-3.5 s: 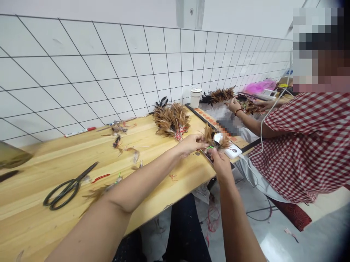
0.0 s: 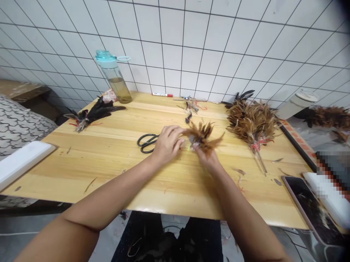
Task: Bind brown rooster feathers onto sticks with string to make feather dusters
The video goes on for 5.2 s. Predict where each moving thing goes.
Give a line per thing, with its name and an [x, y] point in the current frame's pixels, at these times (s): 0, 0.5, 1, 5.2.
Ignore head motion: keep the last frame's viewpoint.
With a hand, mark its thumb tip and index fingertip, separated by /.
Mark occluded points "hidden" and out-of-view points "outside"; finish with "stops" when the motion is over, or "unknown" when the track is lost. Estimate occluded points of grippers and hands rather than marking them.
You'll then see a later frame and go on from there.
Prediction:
small brown feather bunch with green clip: [201, 138] [232, 130] hidden hidden
black scissors: [148, 143] [148, 143] [148, 143] [157, 139]
left hand: [182, 139]/[186, 134] [207, 141]/[205, 142] [207, 158]/[203, 160] [153, 142]/[154, 137]
right hand: [193, 143]/[192, 138] [224, 135]/[222, 136] unknown

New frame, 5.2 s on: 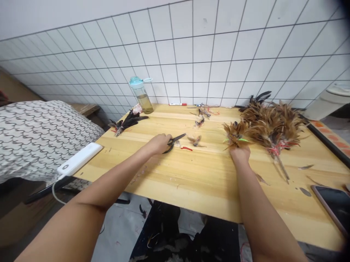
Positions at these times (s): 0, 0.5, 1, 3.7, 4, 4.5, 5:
small brown feather bunch with green clip: hidden [237, 135] [235, 135] hidden [230, 141] [227, 141] [224, 140]
black scissors: [172, 142] [136, 133] [127, 141] stops
clump of feather and string scraps: [202, 114] [202, 114] [202, 114] [201, 123] [204, 126] [200, 125] [198, 131]
left hand: [169, 145]/[170, 140] [134, 138]/[132, 134] [131, 170]/[123, 163] [205, 104]/[205, 109] [219, 109]/[221, 107] [212, 119]/[212, 122] [235, 113]/[236, 110]

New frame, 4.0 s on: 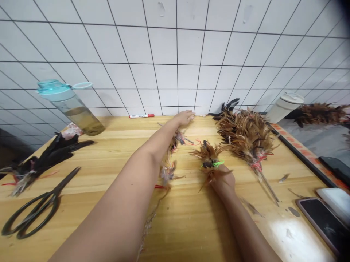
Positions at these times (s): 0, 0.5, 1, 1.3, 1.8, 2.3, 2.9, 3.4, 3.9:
clump of feather and string scraps: [178, 140] [173, 144] [170, 160] [170, 160] [170, 160] [169, 153] [169, 166] stops
small shiny metal clip: hidden hidden [172, 127] [172, 127] [172, 127] [167, 135] [161, 146] [161, 143] hidden
left hand: [193, 118]/[194, 115] [186, 135]/[187, 136] [209, 121]/[209, 117] [199, 138]/[201, 135] [165, 123]/[167, 121] [177, 124]/[178, 125] [158, 143]/[162, 141] [159, 142]/[160, 141] unknown

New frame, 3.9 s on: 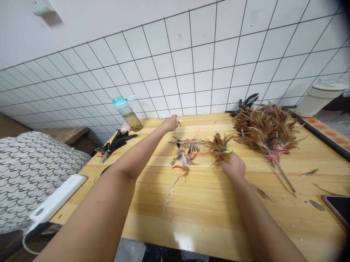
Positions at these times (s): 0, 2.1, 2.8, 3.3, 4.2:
small brown feather bunch with green clip: [221, 148] [242, 128] [326, 154] stops
right hand: [220, 160]/[221, 157] [224, 152]/[224, 149] unknown

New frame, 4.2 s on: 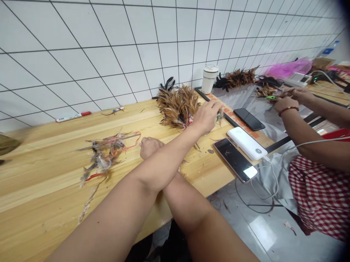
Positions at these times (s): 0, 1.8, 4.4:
left hand: [214, 110]/[222, 106] [110, 209]/[126, 184] outside
right hand: [143, 145]/[143, 147] [146, 137]/[151, 138] unknown

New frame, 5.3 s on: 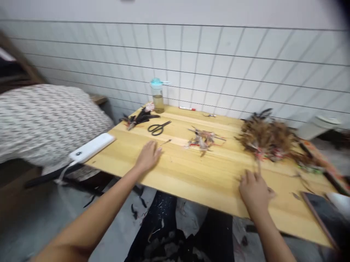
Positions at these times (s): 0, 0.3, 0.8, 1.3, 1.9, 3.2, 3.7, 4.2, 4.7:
large brown feather duster with red string: [261, 137] [261, 137] [261, 137] [274, 140] [281, 140] [274, 137] [273, 138] [272, 139] [270, 140]
left hand: [160, 148]/[158, 144] [159, 149]/[159, 143] [238, 164]/[248, 164] [265, 157]/[264, 159] [285, 162]/[292, 162] [279, 156]/[285, 157] [285, 157]/[283, 158] [285, 157]/[283, 158] [305, 179]/[310, 181]
right hand: [247, 174]/[246, 171] [261, 190]/[262, 185] [288, 201]/[300, 195] [284, 201]/[283, 200] [281, 200]/[279, 200] stops

